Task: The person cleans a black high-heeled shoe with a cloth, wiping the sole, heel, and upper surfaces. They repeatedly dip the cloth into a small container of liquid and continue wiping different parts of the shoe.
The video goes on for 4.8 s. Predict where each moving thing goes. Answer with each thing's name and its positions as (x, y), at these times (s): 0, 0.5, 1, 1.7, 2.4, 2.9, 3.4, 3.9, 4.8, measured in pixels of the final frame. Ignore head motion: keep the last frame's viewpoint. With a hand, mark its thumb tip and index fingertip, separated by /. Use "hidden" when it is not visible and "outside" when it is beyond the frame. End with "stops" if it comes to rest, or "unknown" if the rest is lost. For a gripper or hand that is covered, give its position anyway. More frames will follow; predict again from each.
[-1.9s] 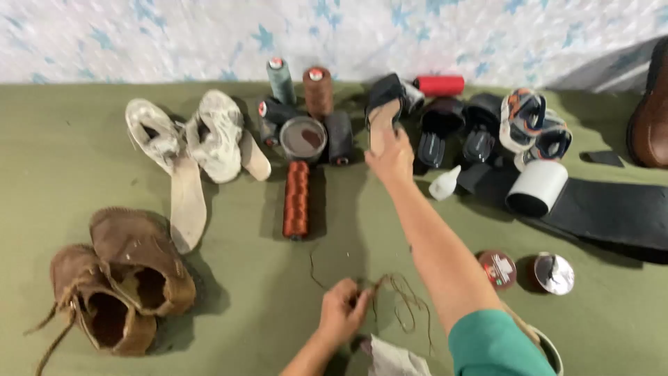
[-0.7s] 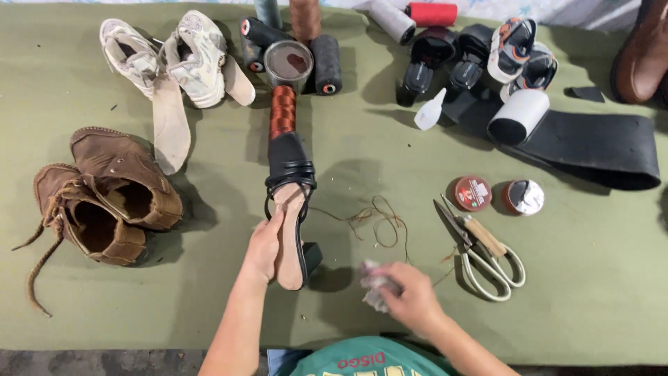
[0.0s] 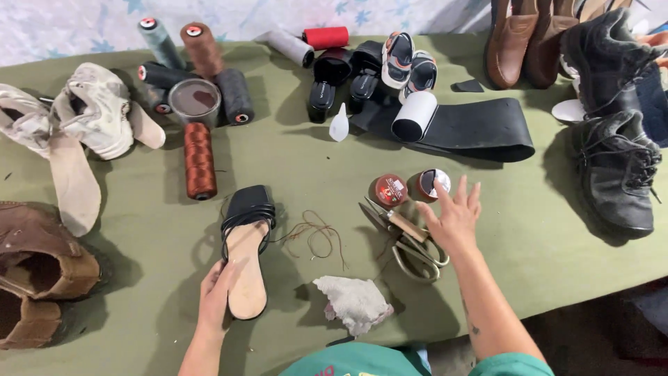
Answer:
mauve and grey cloth: (354, 302) (339, 301) (324, 270) (362, 278) (396, 288) (411, 293) (434, 182) (434, 183) (443, 256)
left hand: (235, 262)/(240, 264) (224, 281)/(209, 265) (305, 248)/(312, 253) (335, 246)/(335, 250) (388, 273)/(389, 259) (403, 254)/(404, 251) (383, 264)/(382, 264) (385, 263)/(382, 264) (399, 211)/(388, 181)
right hand: (419, 203)/(436, 181) (345, 305)/(343, 287) (338, 257)/(318, 249) (377, 238)/(363, 249) (396, 251)/(389, 246) (410, 256)/(396, 241) (432, 189)/(427, 181) (434, 188)/(432, 181) (474, 211)/(449, 205)

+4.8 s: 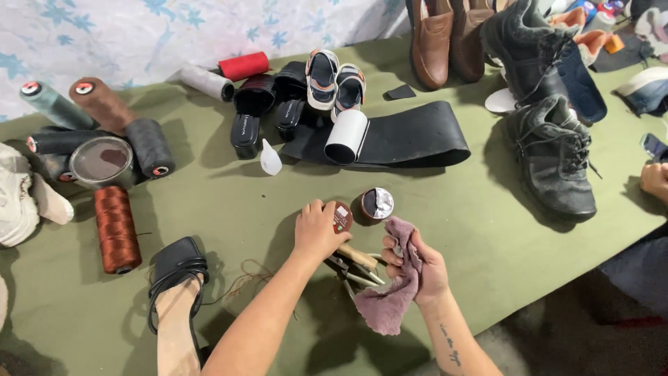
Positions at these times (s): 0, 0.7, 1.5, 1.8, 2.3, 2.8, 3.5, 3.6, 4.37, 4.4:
black high-heeled sandal: (178, 308) (178, 308) (178, 308) (178, 308) (184, 313) (180, 340) (178, 335) (180, 335) (190, 330) (189, 330)
mauve and grey cloth: (392, 284) (410, 284) (409, 288) (398, 296) (293, 340) outside outside outside outside outside
red polish tin lid: (338, 216) (371, 195) (343, 212) stops
left hand: (348, 237)/(332, 207) (380, 210)/(363, 175) (342, 207)/(325, 197) (270, 298)/(261, 278) (188, 340)/(172, 309) outside/(179, 330) outside/(175, 322) outside/(175, 323) (174, 370)/(180, 320) (173, 370)/(179, 320)
right hand: (415, 232)/(391, 229) (435, 238)/(413, 229) (435, 243)/(413, 234) (420, 249)/(396, 241) (297, 297)/(281, 294) (283, 331)/(261, 333) outside outside outside outside

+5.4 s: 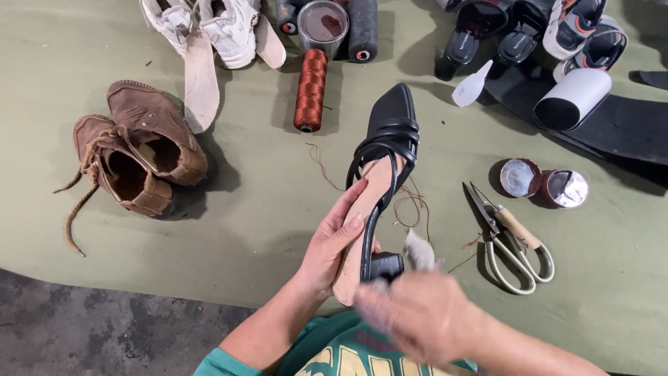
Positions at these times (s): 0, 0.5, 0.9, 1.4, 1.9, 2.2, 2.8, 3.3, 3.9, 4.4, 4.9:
black high-heeled sandal: (377, 194) (386, 197) (390, 199) (387, 199) (388, 201) (388, 199) (395, 203) (386, 189) (385, 190) (380, 189) (387, 192)
mauve and grey cloth: (405, 274) (397, 274) (402, 246) (394, 285) (384, 304) (391, 298) (399, 236) (390, 210) (374, 232) (382, 220) (387, 220)
left hand: (361, 220)/(364, 183) (369, 227)/(374, 187) (372, 232)/(375, 188) (368, 230)/(371, 188) (367, 232)/(371, 190) (368, 232)/(370, 188) (373, 234)/(378, 190) (372, 200)/(385, 180) (374, 202)/(385, 182) (367, 204)/(376, 181) (373, 206)/(383, 184)
right hand: (384, 316)/(362, 288) (389, 291)/(375, 259) (390, 257)/(381, 237) (383, 306)/(371, 271) (381, 341)/(357, 317) (386, 328)/(364, 297) (403, 251)/(386, 228) (379, 215)/(378, 206) (362, 242)/(360, 235) (373, 224)/(372, 220) (382, 224)/(381, 222)

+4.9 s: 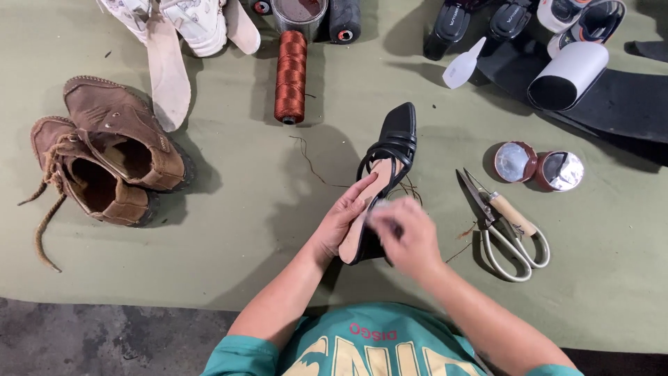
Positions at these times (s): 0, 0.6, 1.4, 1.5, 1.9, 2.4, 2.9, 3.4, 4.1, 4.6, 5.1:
black high-heeled sandal: (378, 183) (372, 182) (370, 181) (370, 179) (369, 180) (367, 180) (365, 180) (365, 181) (363, 182) (380, 181) (372, 182)
mauve and grey cloth: (379, 214) (375, 205) (382, 219) (376, 236) (377, 237) (374, 232) (385, 267) (376, 260) (385, 263) (572, 227) (551, 220)
left hand: (364, 199)/(373, 174) (355, 199)/(369, 173) (352, 199)/(364, 172) (352, 199)/(367, 174) (354, 203)/(361, 177) (355, 196)/(358, 172) (356, 195)/(358, 171) (356, 194)/(357, 170) (360, 197)/(360, 173) (385, 246)/(377, 191) (381, 239)/(361, 188)
right hand: (374, 219)/(373, 218) (370, 219)/(367, 215) (358, 233)/(353, 228) (355, 251)/(349, 245) (355, 258)/(352, 252) (364, 239)/(362, 222) (394, 223)/(376, 221) (368, 248)/(364, 227) (387, 259)/(376, 237) (599, 174)/(601, 177) (552, 175)/(546, 170)

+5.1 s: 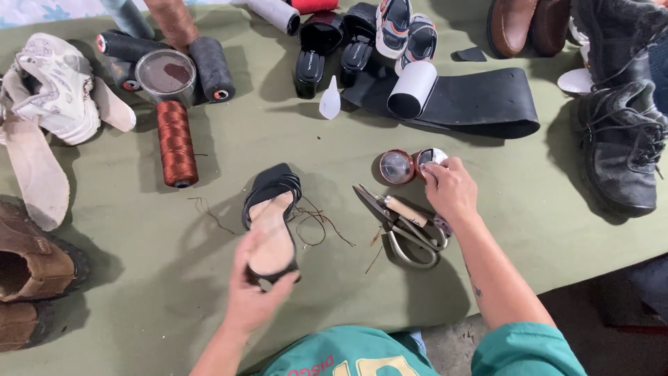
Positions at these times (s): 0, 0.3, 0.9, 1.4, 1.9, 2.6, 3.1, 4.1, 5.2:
black high-heeled sandal: (271, 226) (268, 246) (265, 241) (264, 254) (270, 257) (269, 258) (273, 258) (272, 257) (262, 264)
mauve and grey cloth: (440, 209) (439, 217) (426, 216) (340, 303) (323, 287) (324, 265) (451, 200) (448, 204) (317, 268)
left hand: (294, 276)/(262, 234) (284, 290)/(253, 245) (288, 285)/(256, 246) (311, 295)/(274, 263) (313, 298)/(279, 264) (312, 299)/(277, 268) (308, 307)/(275, 272) (308, 310)/(277, 274) (299, 300)/(270, 275)
right hand: (428, 172)/(424, 169) (429, 176)/(426, 170) (444, 176)/(434, 180) (348, 261)/(328, 252) (321, 288)/(308, 264) (312, 278)/(305, 267) (444, 162)/(439, 159) (433, 174)/(433, 175) (312, 294)/(299, 281)

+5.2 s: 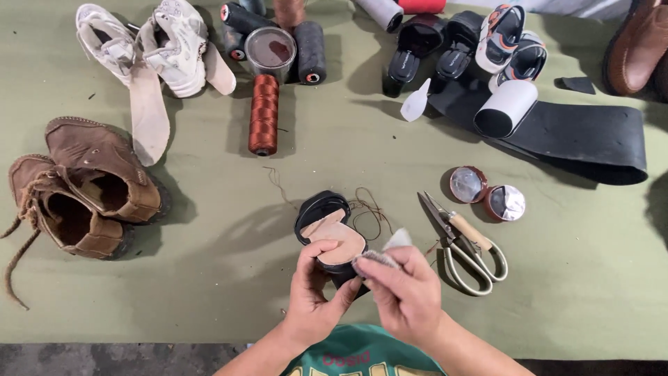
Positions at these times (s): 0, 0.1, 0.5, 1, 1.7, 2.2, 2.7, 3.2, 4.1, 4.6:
mauve and grey cloth: (384, 256) (386, 253) (378, 247) (380, 254) (382, 264) (366, 269) (370, 252) (379, 255) (369, 294) (367, 279)
left hand: (358, 282)/(336, 250) (355, 281)/(334, 249) (349, 282)/(328, 250) (356, 283)/(334, 251) (359, 288)/(337, 253) (353, 286)/(332, 258) (356, 291)/(335, 261) (334, 282)/(323, 253) (350, 280)/(353, 265) (349, 277)/(349, 274)
right hand: (374, 279)/(364, 263) (371, 269)/(362, 261) (371, 253)/(363, 242) (375, 251)/(372, 253) (373, 256)/(373, 265) (358, 267)/(357, 272) (364, 241)/(365, 252) (359, 295)/(337, 279) (374, 257)/(371, 268) (352, 291)/(356, 265)

